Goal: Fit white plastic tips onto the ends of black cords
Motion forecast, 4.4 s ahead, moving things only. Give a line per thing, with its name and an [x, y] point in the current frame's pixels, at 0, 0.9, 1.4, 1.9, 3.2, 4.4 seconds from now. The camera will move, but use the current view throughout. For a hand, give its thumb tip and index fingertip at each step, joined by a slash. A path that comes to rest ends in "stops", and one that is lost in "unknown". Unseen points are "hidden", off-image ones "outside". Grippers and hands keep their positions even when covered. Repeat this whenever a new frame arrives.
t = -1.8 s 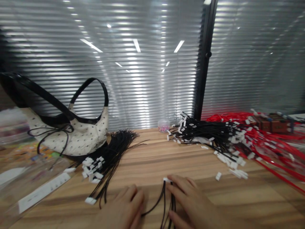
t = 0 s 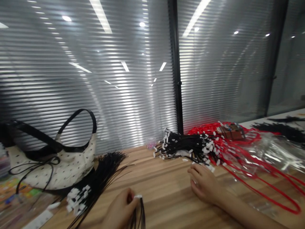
bundle of black cords: [139, 215] [147, 199] [154, 191] [146, 199] [146, 199] [144, 201]
left hand: [137, 196]/[134, 202] [148, 174]/[149, 178] [149, 177]/[149, 180] [146, 171]/[146, 178] [146, 175]/[148, 181] [147, 176]/[149, 179]
right hand: [194, 182]/[187, 176] [151, 174]/[153, 174] [154, 172]/[152, 172] [152, 170]/[155, 169] [151, 174]/[154, 175] [150, 176]/[153, 176]

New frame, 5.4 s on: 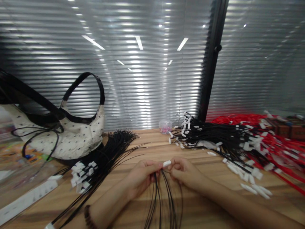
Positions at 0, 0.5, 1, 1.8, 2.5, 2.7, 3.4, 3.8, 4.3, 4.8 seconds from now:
left hand: [165, 165]/[166, 170] [161, 160]/[162, 161] [161, 162]/[162, 164] [161, 162]/[162, 164] [164, 163]/[164, 168] [164, 164]/[164, 168] [166, 165]/[166, 171] [165, 164]/[165, 170] [164, 161]/[164, 166] [165, 168]/[162, 177]
right hand: [170, 173]/[170, 171] [216, 126]/[213, 123] [171, 165]/[175, 179] [170, 170]/[176, 185] [172, 169]/[176, 185] [173, 169]/[176, 184] [173, 170]/[176, 185] [170, 169]/[169, 181] [180, 168]/[180, 186] [165, 155]/[162, 148]

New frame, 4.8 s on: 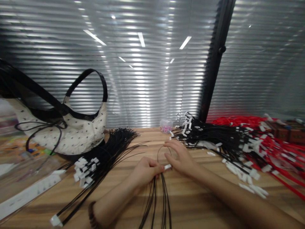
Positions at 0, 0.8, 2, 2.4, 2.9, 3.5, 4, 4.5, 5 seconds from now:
white plastic tip: [168, 167] [168, 167] [164, 161] [164, 160] [163, 159] [166, 162] stops
left hand: [166, 167]/[162, 175] [168, 167]/[164, 176] [164, 162]/[161, 166] [163, 161]/[161, 164] [162, 161]/[161, 164] [166, 162]/[163, 168] stops
right hand: [167, 154]/[163, 147] [167, 177]/[167, 188] [175, 174]/[179, 187] [177, 175]/[179, 187] [176, 174]/[179, 187] [174, 170]/[177, 176] [174, 170]/[177, 178] [173, 169]/[176, 178] [173, 168]/[176, 178]

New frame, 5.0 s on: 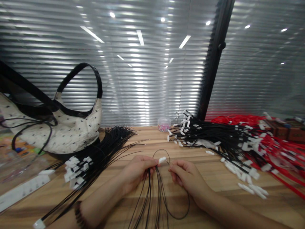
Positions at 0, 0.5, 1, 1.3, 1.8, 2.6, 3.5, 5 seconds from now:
bundle of black cords: [155, 193] [154, 197] [155, 198] [155, 197] [154, 190] [152, 198] [154, 196] [153, 194]
white plastic tip: [163, 160] [165, 165] [165, 166] [164, 164] [160, 154] [161, 167] [164, 165] [161, 159]
left hand: [162, 161]/[160, 168] [163, 168]/[160, 175] [164, 167]/[161, 176] [163, 165]/[161, 173] [158, 156]/[158, 161] [162, 167]/[157, 176] [164, 165]/[159, 174] [160, 160]/[158, 166]
right hand: [170, 167]/[174, 177] [173, 170]/[174, 180] [173, 171]/[173, 183] [170, 170]/[170, 180] [184, 188]/[185, 199] [164, 168]/[162, 171] [164, 181]/[162, 187] [169, 168]/[173, 184]

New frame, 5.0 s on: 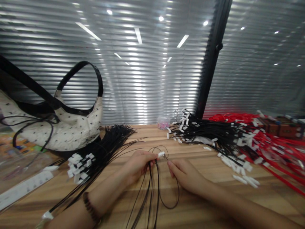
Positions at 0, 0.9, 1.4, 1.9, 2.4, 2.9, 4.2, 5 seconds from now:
white plastic tip: [162, 155] [162, 154] [163, 155] [165, 160] [166, 161] [165, 158] [171, 168] [166, 160]
left hand: [161, 155]/[159, 161] [161, 155]/[158, 163] [162, 156]/[159, 163] [163, 161]/[160, 169] [164, 162]/[162, 168] [164, 160]/[162, 166] [172, 169]/[164, 179] [167, 161]/[163, 169]
right hand: [169, 163]/[173, 177] [169, 163]/[169, 177] [169, 164]/[169, 177] [168, 164]/[165, 170] [168, 164]/[161, 167] [168, 163]/[164, 169] [179, 140]/[173, 135] [165, 175]/[165, 183]

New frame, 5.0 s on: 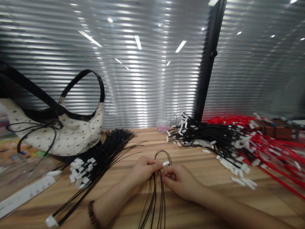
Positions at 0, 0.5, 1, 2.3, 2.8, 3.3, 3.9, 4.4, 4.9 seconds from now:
white plastic tip: [166, 163] [164, 162] [164, 161] [162, 157] [163, 158] [163, 159] [164, 160] [166, 164] [164, 160]
left hand: [166, 164]/[163, 172] [165, 163]/[161, 172] [163, 161]/[161, 168] [161, 159]/[160, 164] [162, 160]/[161, 164] [162, 160]/[161, 165] [163, 162]/[162, 167] [164, 166]/[161, 173] [163, 163]/[162, 169]
right hand: [165, 179]/[165, 186] [184, 146]/[180, 147] [203, 116]/[198, 119] [170, 165]/[169, 173] [170, 163]/[172, 169] [170, 165]/[173, 171] [171, 166]/[172, 172] [171, 167]/[172, 175] [169, 165]/[170, 172]

